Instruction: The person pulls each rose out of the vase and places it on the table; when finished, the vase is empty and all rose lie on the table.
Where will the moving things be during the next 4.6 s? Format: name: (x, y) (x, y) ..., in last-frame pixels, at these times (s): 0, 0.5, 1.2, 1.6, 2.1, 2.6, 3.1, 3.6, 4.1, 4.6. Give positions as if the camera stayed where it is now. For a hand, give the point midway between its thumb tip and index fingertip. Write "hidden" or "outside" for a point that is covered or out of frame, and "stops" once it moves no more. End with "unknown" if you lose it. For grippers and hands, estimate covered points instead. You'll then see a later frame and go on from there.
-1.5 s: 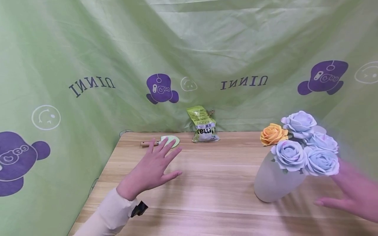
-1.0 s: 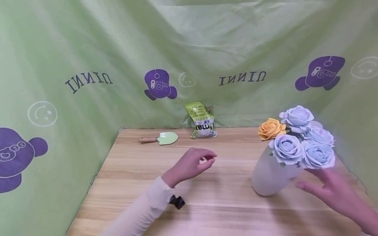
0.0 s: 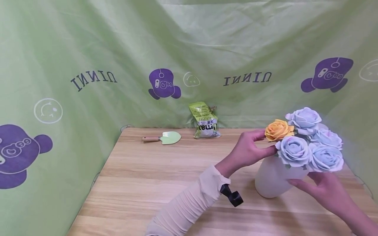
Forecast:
orange rose: (279, 130) (280, 131) (276, 129) (275, 129) (275, 128) (283, 128) (277, 118) (266, 113) (252, 106) (236, 100)
left hand: (280, 141) (281, 140) (279, 136) (278, 136) (278, 135) (281, 136) (282, 128) (272, 120) (261, 111) (246, 105)

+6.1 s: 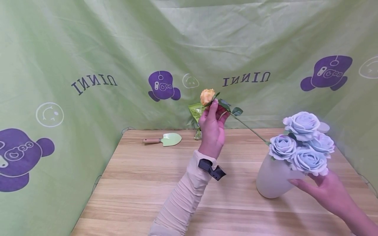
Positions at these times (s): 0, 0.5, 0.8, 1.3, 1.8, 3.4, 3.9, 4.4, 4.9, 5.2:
orange rose: (209, 98) (206, 100) (206, 100) (216, 107) (226, 119) (233, 153) (234, 156) (232, 157) stops
left hand: (217, 100) (214, 102) (212, 103) (222, 112) (231, 126) (236, 161) (235, 164) stops

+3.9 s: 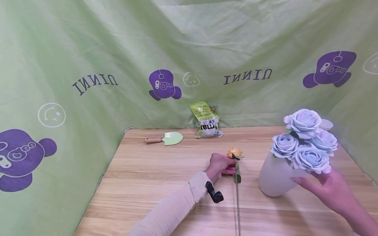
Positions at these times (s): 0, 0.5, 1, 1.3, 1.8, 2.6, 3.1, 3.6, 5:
orange rose: (235, 155) (234, 155) (233, 156) (232, 157) (231, 157) (230, 183) stops
left hand: (237, 163) (237, 165) (236, 165) (234, 165) (233, 166) (237, 162) (261, 139) (280, 130) (293, 137)

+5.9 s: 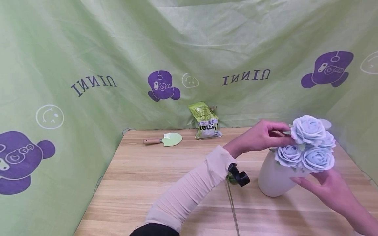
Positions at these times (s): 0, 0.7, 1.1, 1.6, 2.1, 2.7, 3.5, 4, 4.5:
pale blue rose: (308, 129) (303, 123) (293, 115) (285, 109) (279, 105) (274, 101) (264, 97) (250, 91) (240, 90)
left hand: (297, 141) (294, 136) (289, 129) (284, 122) (280, 118) (276, 114) (269, 109) (258, 101) (248, 98)

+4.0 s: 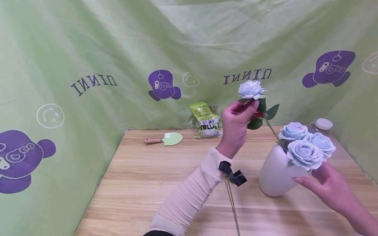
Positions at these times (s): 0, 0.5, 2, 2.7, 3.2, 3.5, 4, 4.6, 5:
pale blue rose: (252, 90) (241, 89) (222, 94) (215, 95) (211, 98) (210, 105) (209, 122) (203, 139) (205, 148)
left hand: (259, 101) (249, 98) (229, 100) (222, 100) (217, 103) (216, 110) (214, 129) (207, 147) (207, 157)

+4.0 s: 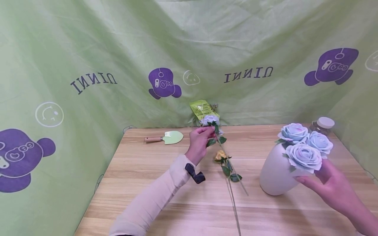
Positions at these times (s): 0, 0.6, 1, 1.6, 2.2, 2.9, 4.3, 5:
pale blue rose: (210, 121) (204, 138) (205, 147) (206, 151) (211, 153) stops
left hand: (215, 128) (207, 146) (208, 156) (209, 161) (213, 163) (213, 164) (258, 145) (286, 137)

